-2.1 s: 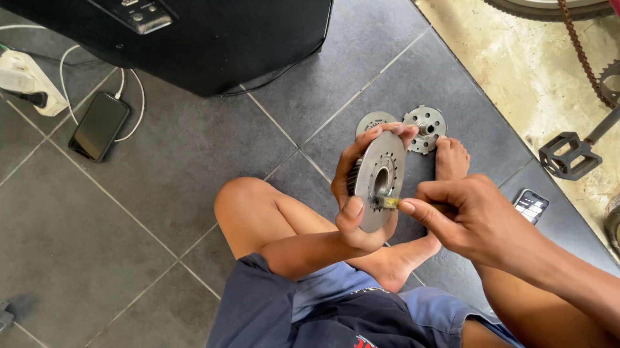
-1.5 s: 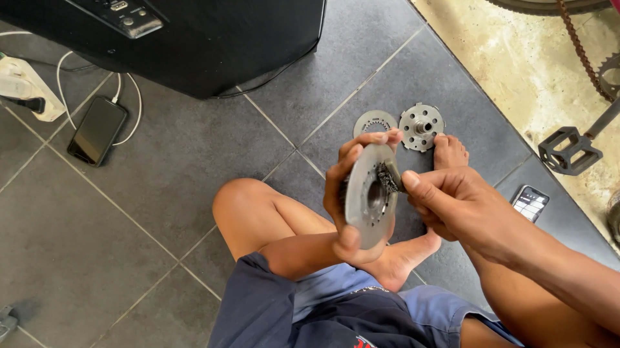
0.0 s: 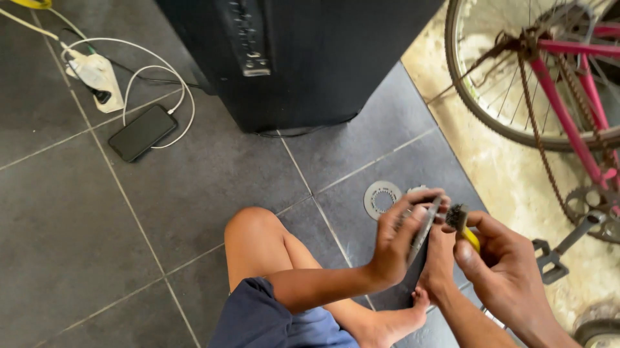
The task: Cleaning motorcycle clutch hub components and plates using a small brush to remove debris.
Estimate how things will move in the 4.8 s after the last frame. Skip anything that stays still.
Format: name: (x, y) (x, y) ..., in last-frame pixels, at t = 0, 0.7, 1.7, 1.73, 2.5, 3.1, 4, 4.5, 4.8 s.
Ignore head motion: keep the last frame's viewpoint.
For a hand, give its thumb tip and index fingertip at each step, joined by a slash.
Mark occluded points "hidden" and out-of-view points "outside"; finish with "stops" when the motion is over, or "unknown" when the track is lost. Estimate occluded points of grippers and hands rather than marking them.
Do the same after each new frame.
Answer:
metal clutch hub with gears and disc: (424, 229) (467, 227) (454, 238) (454, 238) (445, 246) (470, 244) (463, 257) (447, 262) (455, 255)
small yellow-handled brush: (471, 239) (527, 235) (519, 258) (519, 258) (526, 247) (527, 228) (537, 243) (525, 255) (538, 254)
left hand: (420, 212)/(441, 194) (435, 202)/(456, 189) (458, 266)/(470, 232) (457, 265)/(469, 231) (452, 271)/(463, 232) (468, 264)/(484, 230) (471, 282)/(480, 250) (457, 285)/(464, 247) (464, 286)/(471, 246)
right hand: (456, 248)/(447, 230) (512, 241)/(510, 242) (500, 255)/(493, 255) (500, 252)/(490, 254) (482, 253)/(483, 250) (528, 223)/(530, 216) (516, 242)/(523, 245) (499, 262)/(503, 260) (498, 256)/(502, 254)

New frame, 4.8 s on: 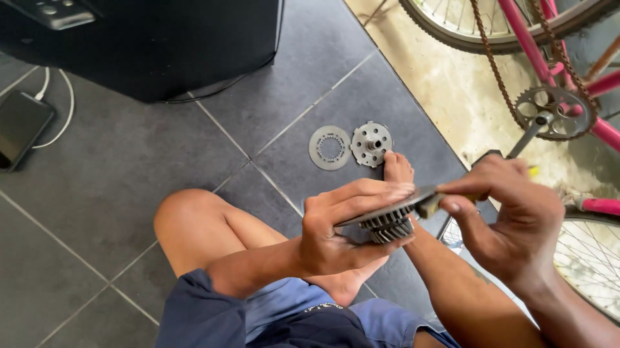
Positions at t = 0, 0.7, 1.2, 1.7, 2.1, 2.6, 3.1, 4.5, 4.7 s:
metal clutch hub with gears and disc: (387, 215) (382, 207) (384, 202) (376, 186) (374, 192) (369, 179) (367, 181) (384, 196) (370, 202)
small yellow-handled brush: (473, 190) (485, 184) (472, 180) (460, 176) (443, 186) (446, 194) (417, 209) (456, 211) (433, 209)
left hand: (403, 245)/(401, 203) (391, 225)/(391, 190) (391, 220)/(391, 184) (375, 207)/(377, 168) (376, 209)/(379, 169) (370, 199)/(367, 160) (369, 202)/(364, 165) (395, 264)/(385, 149) (409, 267)/(374, 144)
right hand: (434, 201)/(438, 197) (422, 194)/(437, 191) (403, 191)/(420, 188) (392, 182)/(400, 181) (402, 194)/(402, 193) (422, 196)/(420, 192) (405, 221)/(397, 195) (411, 225)/(437, 243) (399, 230)/(403, 195)

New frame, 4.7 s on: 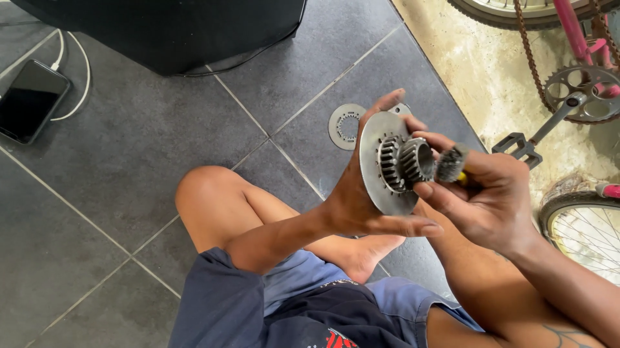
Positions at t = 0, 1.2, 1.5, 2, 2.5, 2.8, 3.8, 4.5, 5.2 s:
metal clutch hub with gears and disc: (392, 162) (336, 135) (341, 138) (327, 133) (327, 151) (325, 152) (332, 145) (320, 142) (322, 152)
small yellow-handled brush: (459, 171) (382, 159) (393, 133) (376, 148) (416, 172) (414, 185) (436, 177) (418, 186) (416, 193)
left hand: (431, 229)/(401, 99) (392, 171)/(319, 92) (395, 160)/(329, 108) (377, 154)/(304, 100) (330, 211)/(309, 115) (330, 202)/(306, 117) (309, 176)/(321, 103) (280, 141)/(340, 71) (288, 157)/(313, 90)
right hand: (421, 193)/(427, 157) (401, 198)/(378, 150) (410, 166)/(387, 127) (399, 177)/(371, 146) (407, 181)/(392, 151) (392, 193)/(366, 172) (428, 186)/(405, 154) (394, 201)/(382, 178) (399, 201)/(367, 185)

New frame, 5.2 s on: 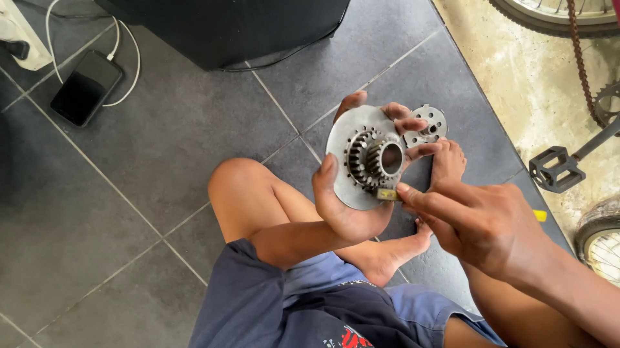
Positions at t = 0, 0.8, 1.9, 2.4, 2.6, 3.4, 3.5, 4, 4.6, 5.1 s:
metal clutch hub with gears and disc: (366, 158) (366, 169) (339, 163) (352, 159) (344, 161) (351, 157) (356, 156) (352, 158) (369, 169) (366, 151)
small yellow-handled brush: (455, 205) (440, 216) (432, 208) (402, 199) (422, 212) (414, 201) (411, 198) (423, 208) (423, 215) (463, 220)
left hand: (333, 159)/(362, 96) (337, 189)/(347, 120) (305, 181)/(314, 117) (353, 187)/(334, 121) (332, 182)/(327, 121) (323, 175)/(331, 115) (322, 169)/(342, 112) (326, 190)/(341, 113) (363, 246)/(354, 126) (310, 164)/(358, 99)
right hand: (435, 211)/(405, 192) (418, 221)/(396, 203) (405, 214)/(385, 194) (391, 205)/(373, 185) (401, 214)/(381, 190) (387, 203)/(367, 184) (386, 200)/(364, 181) (402, 216)/(375, 186) (399, 220)/(372, 192) (423, 227)/(407, 199)

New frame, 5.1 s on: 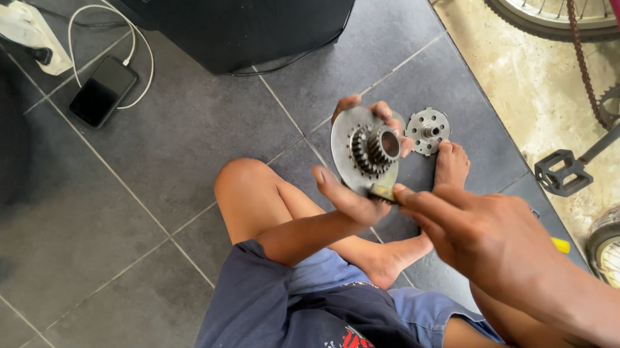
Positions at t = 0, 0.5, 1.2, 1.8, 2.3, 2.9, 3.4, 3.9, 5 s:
metal clutch hub with gears and disc: (366, 152) (422, 163) (434, 174) (440, 186) (436, 180) (435, 184) (439, 183) (444, 180) (403, 159)
small yellow-handled brush: (463, 218) (482, 171) (569, 168) (575, 157) (572, 151) (549, 163) (544, 165) outside (509, 185)
left hand: (312, 164)/(357, 101) (360, 118)/(447, 113) (458, 215)/(464, 137) (455, 221)/(467, 144) (453, 212)/(464, 142) (457, 215)/(476, 143) (455, 220)/(474, 151) (463, 216)/(481, 146) (413, 186)/(416, 134)
right hand: (424, 226)/(407, 198) (432, 208)/(459, 133) (545, 164)/(538, 151) (489, 170)/(507, 149) (454, 174)/(481, 170) (439, 187)/(453, 189) (434, 193)/(447, 187) outside (523, 215)/(504, 156)

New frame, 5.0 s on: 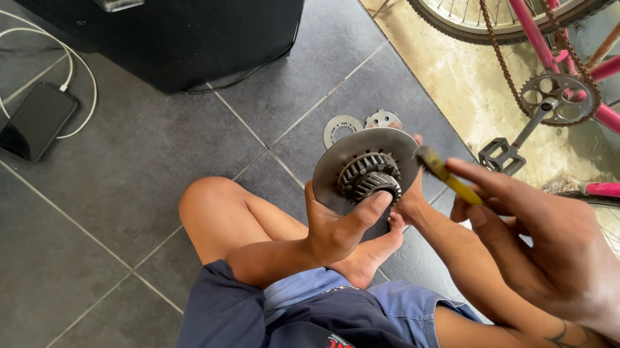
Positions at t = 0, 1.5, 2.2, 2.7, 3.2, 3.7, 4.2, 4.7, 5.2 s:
metal clutch hub with gears and disc: (367, 174) (383, 194) (368, 168) (384, 171) (391, 171) (393, 179) (395, 173) (389, 179) (383, 177)
small yellow-handled brush: (463, 189) (446, 189) (471, 203) (450, 202) (433, 220) (437, 210) (439, 212) (430, 199) (481, 219)
left hand: (379, 199)/(376, 150) (400, 229)/(406, 193) (357, 180)/(377, 146) (382, 182)/(397, 149) (381, 181)/(398, 178) (388, 184)/(407, 154) (389, 178)/(409, 163) (384, 179)/(401, 180) (372, 176)/(394, 158)
right hand: (479, 216)/(456, 163) (434, 202)/(429, 192) (455, 213)/(447, 179) (426, 209)/(433, 188) (431, 230)/(411, 210) (443, 221)/(422, 200) (431, 223)/(417, 204) (439, 219)/(423, 196) (426, 234)/(419, 209)

